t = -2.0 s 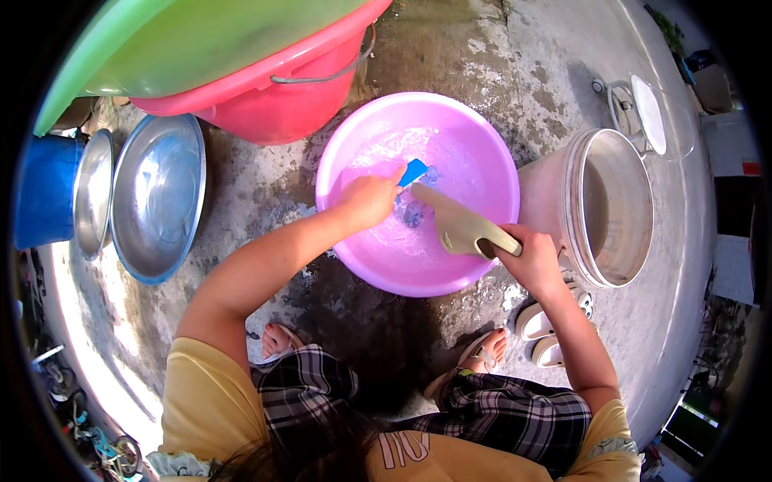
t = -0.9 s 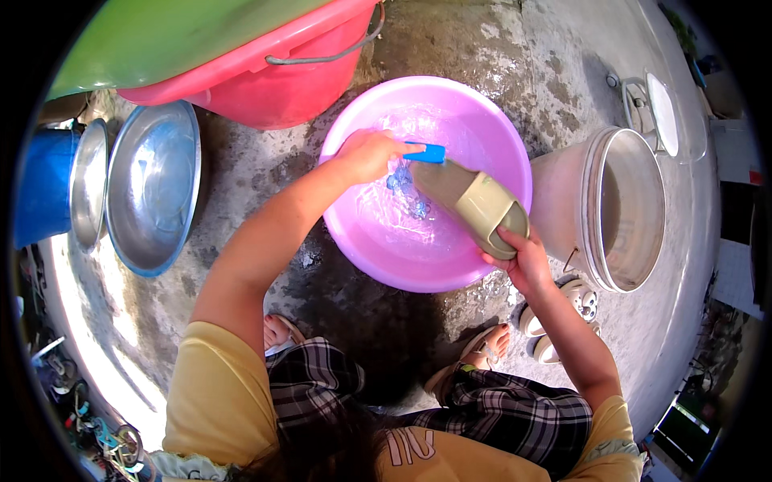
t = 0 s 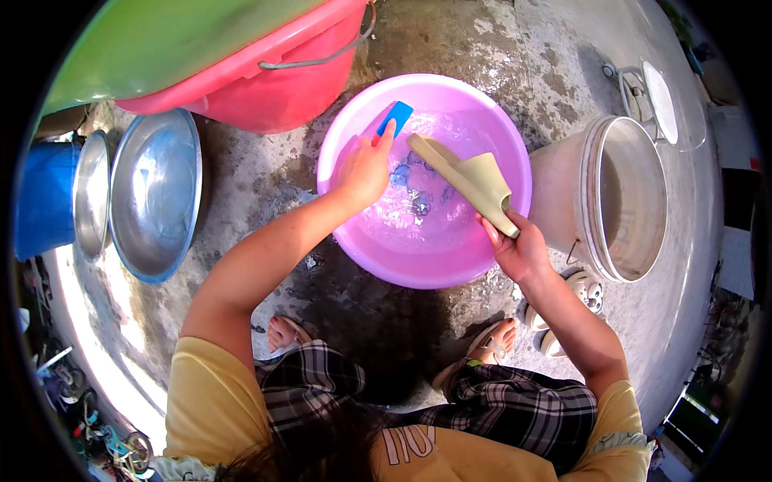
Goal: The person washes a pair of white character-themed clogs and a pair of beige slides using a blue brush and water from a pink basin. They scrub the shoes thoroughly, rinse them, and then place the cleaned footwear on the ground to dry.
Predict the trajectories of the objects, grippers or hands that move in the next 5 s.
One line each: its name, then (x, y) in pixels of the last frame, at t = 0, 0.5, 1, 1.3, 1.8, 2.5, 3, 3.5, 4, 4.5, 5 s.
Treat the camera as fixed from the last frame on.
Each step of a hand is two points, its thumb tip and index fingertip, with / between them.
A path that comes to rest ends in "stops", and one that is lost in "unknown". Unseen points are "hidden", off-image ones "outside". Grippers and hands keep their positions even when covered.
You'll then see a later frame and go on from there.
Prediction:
blue scrub brush: (392, 123) (418, 138) (402, 143) (393, 137) (420, 123) (398, 177) (394, 150) (384, 90) (397, 85) (369, 90) (386, 113)
olive-beige slide sandal: (470, 184) (456, 178) (421, 192) (423, 177) (475, 126) (430, 199) (429, 166) (454, 98) (478, 111) (437, 151) (618, 149)
left hand: (376, 171)/(389, 127) (395, 190)/(414, 148) (389, 187)/(383, 165) (395, 171)/(383, 164) (441, 159)/(435, 160) (413, 204)/(400, 204) (409, 183)/(404, 181) (410, 130)/(404, 115) (410, 124)/(409, 93) (398, 136)/(403, 111) (404, 142)/(407, 131)
right hand: (509, 208)/(489, 203) (481, 201)/(474, 193) (467, 195)/(473, 190) (469, 172)/(473, 171) (520, 109)/(511, 96) (448, 156)/(448, 183) (434, 142)/(450, 155) (461, 137)/(470, 103) (461, 173)/(492, 109) (449, 183)/(485, 128) (655, 207)/(620, 147)

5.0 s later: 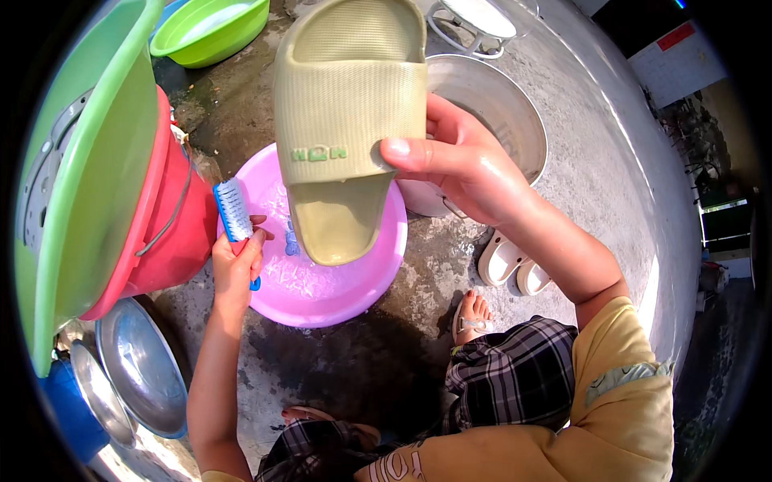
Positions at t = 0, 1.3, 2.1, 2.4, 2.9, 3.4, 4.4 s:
blue scrub brush: (235, 221) (255, 230) (267, 233) (270, 234) stops
olive-beige slide sandal: (350, 123) (559, 316) (544, 234) (593, 231) (596, 229) (548, 239) (536, 243)
left hand: (260, 231)/(259, 220) (273, 244)/(275, 235) (288, 250)/(286, 252) stops
right hand: (403, 136)/(376, 108) (580, 309)/(571, 316) (575, 220)/(559, 224) (605, 226)/(582, 215) (605, 221)/(583, 206) (570, 252)/(565, 241) (548, 256)/(551, 254)

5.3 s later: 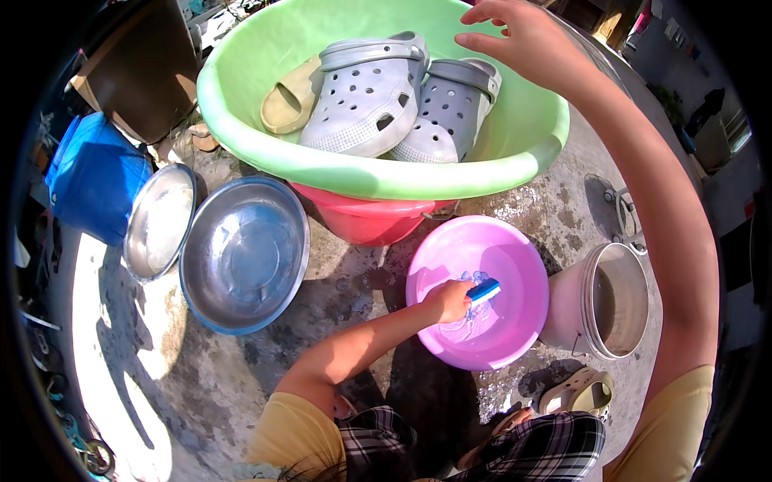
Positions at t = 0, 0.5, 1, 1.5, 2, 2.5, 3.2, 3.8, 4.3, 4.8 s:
blue scrub brush: (480, 293) (498, 296) (472, 282) (450, 256) (456, 271) (459, 257) (450, 249) (464, 261) (470, 258) (482, 285)
olive-beige slide sandal: (293, 96) (302, 95) (683, 78) (476, 291) (467, 307) (465, 298) (488, 301) (484, 303) (481, 300) (489, 298)
left hand: (467, 304)/(472, 289) (482, 308)/(489, 292) (461, 297)/(464, 278) (465, 264)/(451, 272) (464, 290)/(454, 273) (456, 269)/(448, 257) (438, 268)/(443, 245) (454, 278)/(460, 257) (451, 274)/(467, 255) (472, 297)/(473, 274)
right hand: (473, 38)/(475, 23) (309, 77)/(331, 63) unknown

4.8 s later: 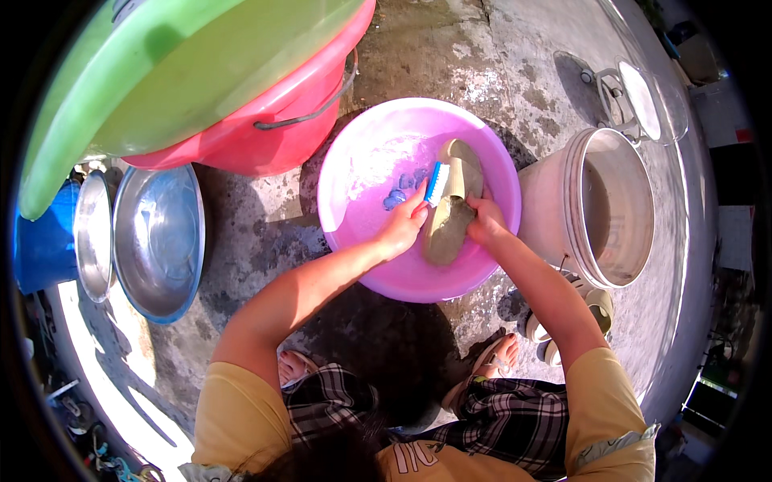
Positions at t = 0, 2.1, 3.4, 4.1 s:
blue scrub brush: (435, 188) (391, 169) (453, 164) (440, 185)
olive-beige slide sandal: (452, 201) (419, 212) (450, 205) (452, 213)
left hand: (424, 206)/(422, 176) (411, 185)/(400, 184) (435, 188)/(446, 159) (409, 198)/(418, 171)
right hand: (465, 191)/(467, 182) (427, 186)/(444, 188) (455, 208)/(461, 193) (461, 203)/(469, 182)

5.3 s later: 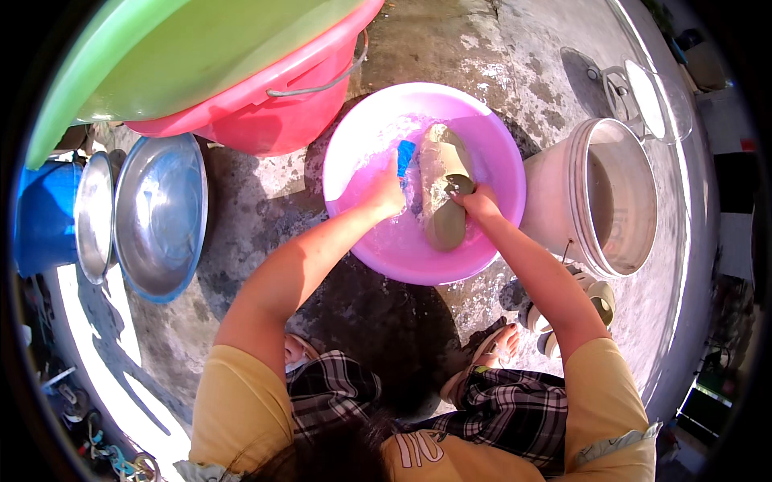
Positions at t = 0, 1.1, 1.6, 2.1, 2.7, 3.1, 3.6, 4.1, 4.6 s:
blue scrub brush: (404, 159) (402, 119) (415, 144) outside hidden hidden hidden hidden hidden
olive-beige slide sandal: (444, 184) (514, 85) (449, 176) (461, 132) (504, 96) (650, 161) (592, 365) (575, 333) (577, 339)
left hand: (390, 189)/(387, 152) (394, 158)/(392, 123) (378, 167)/(392, 139) unknown
right hand: (452, 197)/(461, 196) (499, 122)/(525, 100) (448, 178)/(460, 181) (468, 185)/(482, 169) (524, 130)/(547, 99) (632, 217)/(643, 204) (593, 379)/(590, 375) (558, 357)/(561, 352) (563, 364)/(553, 354)

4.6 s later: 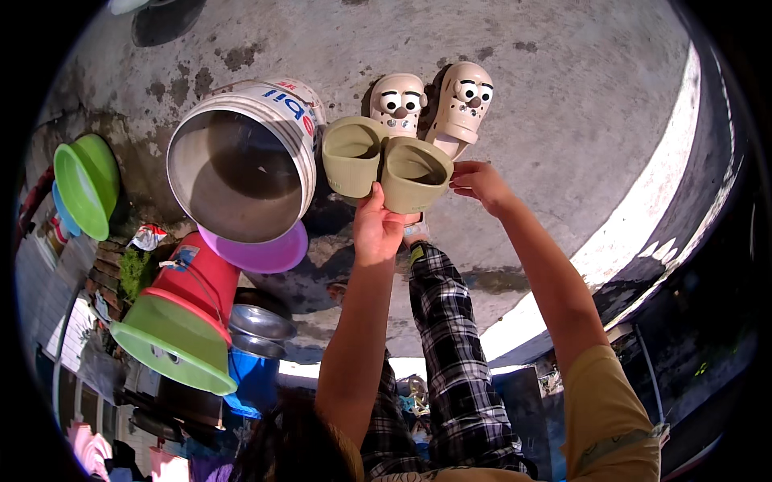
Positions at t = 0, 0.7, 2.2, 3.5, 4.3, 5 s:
olive-beige slide sandal: (353, 157) (315, 275) (304, 413) (409, 433) (318, 436) (272, 420)
olive-beige slide sandal: (415, 175) (366, 300) (284, 382) (410, 428) (315, 432) (270, 415)
white cartoon-face clog: (397, 108) (416, 103) (302, 324) (313, 427) (252, 422) (203, 415)
white cartoon-face clog: (460, 108) (466, 89) (332, 351) (297, 431) (241, 429) (196, 424)
left hand: (375, 183)/(380, 171) (333, 305)/(334, 288) (272, 392)/(283, 378) (412, 437)/(414, 425) (316, 438)/(321, 431) (270, 420)/(274, 415)
right hand: (452, 177)/(451, 159) (474, 97)/(451, 98) (261, 336)/(275, 313) (287, 437)/(296, 428) (237, 432)/(241, 428) (200, 423)/(199, 421)

